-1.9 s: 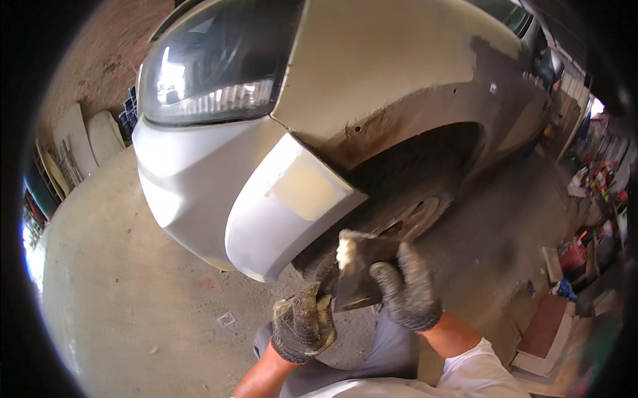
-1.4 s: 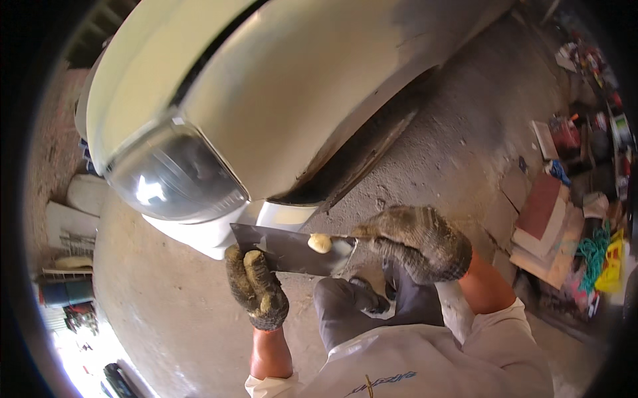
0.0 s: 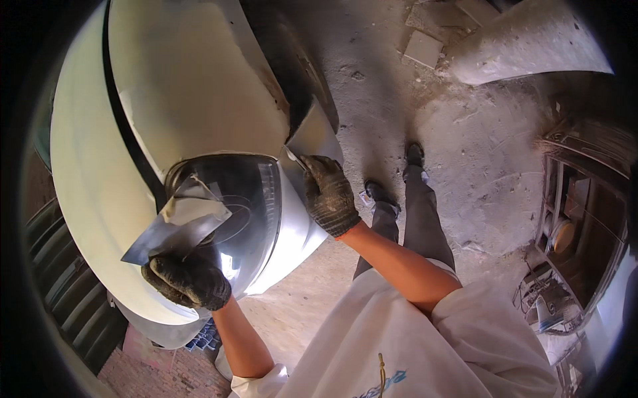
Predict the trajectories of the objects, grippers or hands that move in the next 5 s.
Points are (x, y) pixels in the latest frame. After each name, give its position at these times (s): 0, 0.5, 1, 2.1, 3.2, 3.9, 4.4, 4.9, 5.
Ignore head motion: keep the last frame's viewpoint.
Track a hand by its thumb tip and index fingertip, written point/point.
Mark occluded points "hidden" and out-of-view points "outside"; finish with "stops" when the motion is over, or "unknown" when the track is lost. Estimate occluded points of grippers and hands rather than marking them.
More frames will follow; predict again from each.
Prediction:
long rectangular metal putty scraper: (177, 229) (176, 234) (174, 232) (208, 222) (173, 31) hidden hidden hidden hidden
wide metal putty spreader: (298, 161) (294, 165) (291, 165) (329, 165) outside hidden hidden hidden hidden
left hand: (195, 230)/(155, 255) (198, 229)/(158, 257) (185, 236)/(152, 251) (191, 242)/(166, 247) (131, 82)/(146, 88) unknown
right hand: (312, 174)/(305, 157) (304, 185)/(296, 155) (314, 187)/(297, 164) (343, 166)/(333, 157) unknown

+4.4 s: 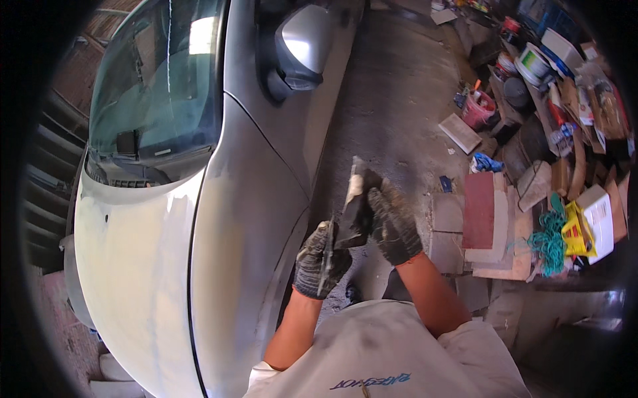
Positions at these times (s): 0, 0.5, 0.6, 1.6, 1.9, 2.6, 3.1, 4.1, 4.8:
long rectangular metal putty scraper: (328, 257) (396, 157) (405, 150) (399, 33) (428, 42) (438, 62) (426, 42) (409, 17) (375, 15)
wide metal putty spreader: (357, 204) (415, 128) (422, 123) (438, 52) (442, 58) (448, 48) (445, 44) (414, 17) (399, 11)
left hand: (319, 226)/(330, 230) (398, 122)/(407, 130) (402, 117)/(412, 123) (392, 32)/(390, 35) (427, 46)/(421, 42) (428, 56)/(435, 56) (434, 41)/(439, 45) (409, 17)/(407, 15) (372, 14)/(372, 15)
right hand: (375, 191)/(366, 177) (422, 119)/(412, 115) (429, 113)/(420, 111) (449, 53)/(443, 53) (448, 53)/(443, 54) (452, 42)/(444, 41) (447, 40)/(441, 41) (415, 15)/(414, 17) (402, 9)/(400, 11)

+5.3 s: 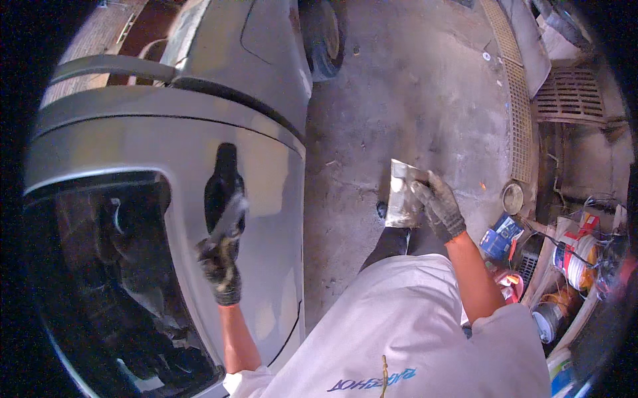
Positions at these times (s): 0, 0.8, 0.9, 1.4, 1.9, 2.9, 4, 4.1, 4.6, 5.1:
long rectangular metal putty scraper: (228, 221) (274, 294) (287, 297) (313, 302) (364, 322) (388, 289) (400, 301) (408, 282) (400, 295) (407, 286)
wide metal putty spreader: (407, 194) (404, 200) (404, 199) (404, 205) (413, 196) (417, 205) (371, 127) (363, 125) (328, 130) (338, 147)
left hand: (220, 246)/(217, 238) (266, 304)/(258, 298) (277, 311)/(272, 306) (296, 314)/(299, 311) (362, 335)/(358, 328) (390, 304)/(386, 304) (407, 303)/(392, 299) (413, 303)/(401, 298) (403, 313)/(396, 310) (407, 305)/(403, 300)
right hand: (417, 186)/(413, 177) (409, 190)/(404, 185) (409, 189)/(404, 183) (408, 191)/(402, 185) (418, 184)/(411, 179) (420, 193)/(412, 188) (402, 136)/(367, 116) (385, 152)/(349, 142) (355, 170)/(328, 184) (358, 180)/(320, 180)

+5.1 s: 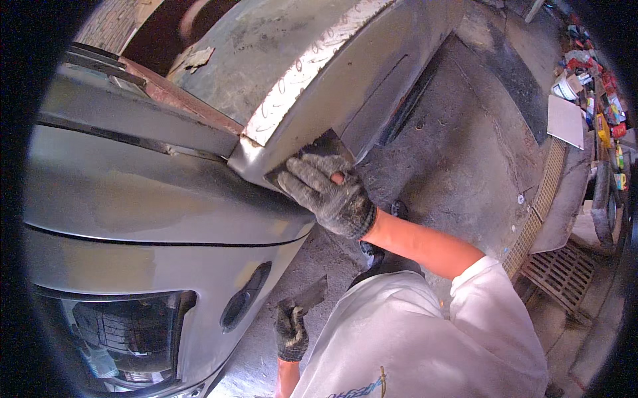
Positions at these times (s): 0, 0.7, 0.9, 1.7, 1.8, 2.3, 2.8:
wide metal putty spreader: (311, 167) (309, 185) (296, 168) (310, 160) (313, 169) (299, 172) (332, 151)
right hand: (310, 197)/(284, 180) (311, 207)/(286, 184) (301, 196)/(280, 168) (307, 194)/(288, 171) (312, 202)/(291, 183) (294, 206)/(275, 181) (333, 187)/(309, 176)

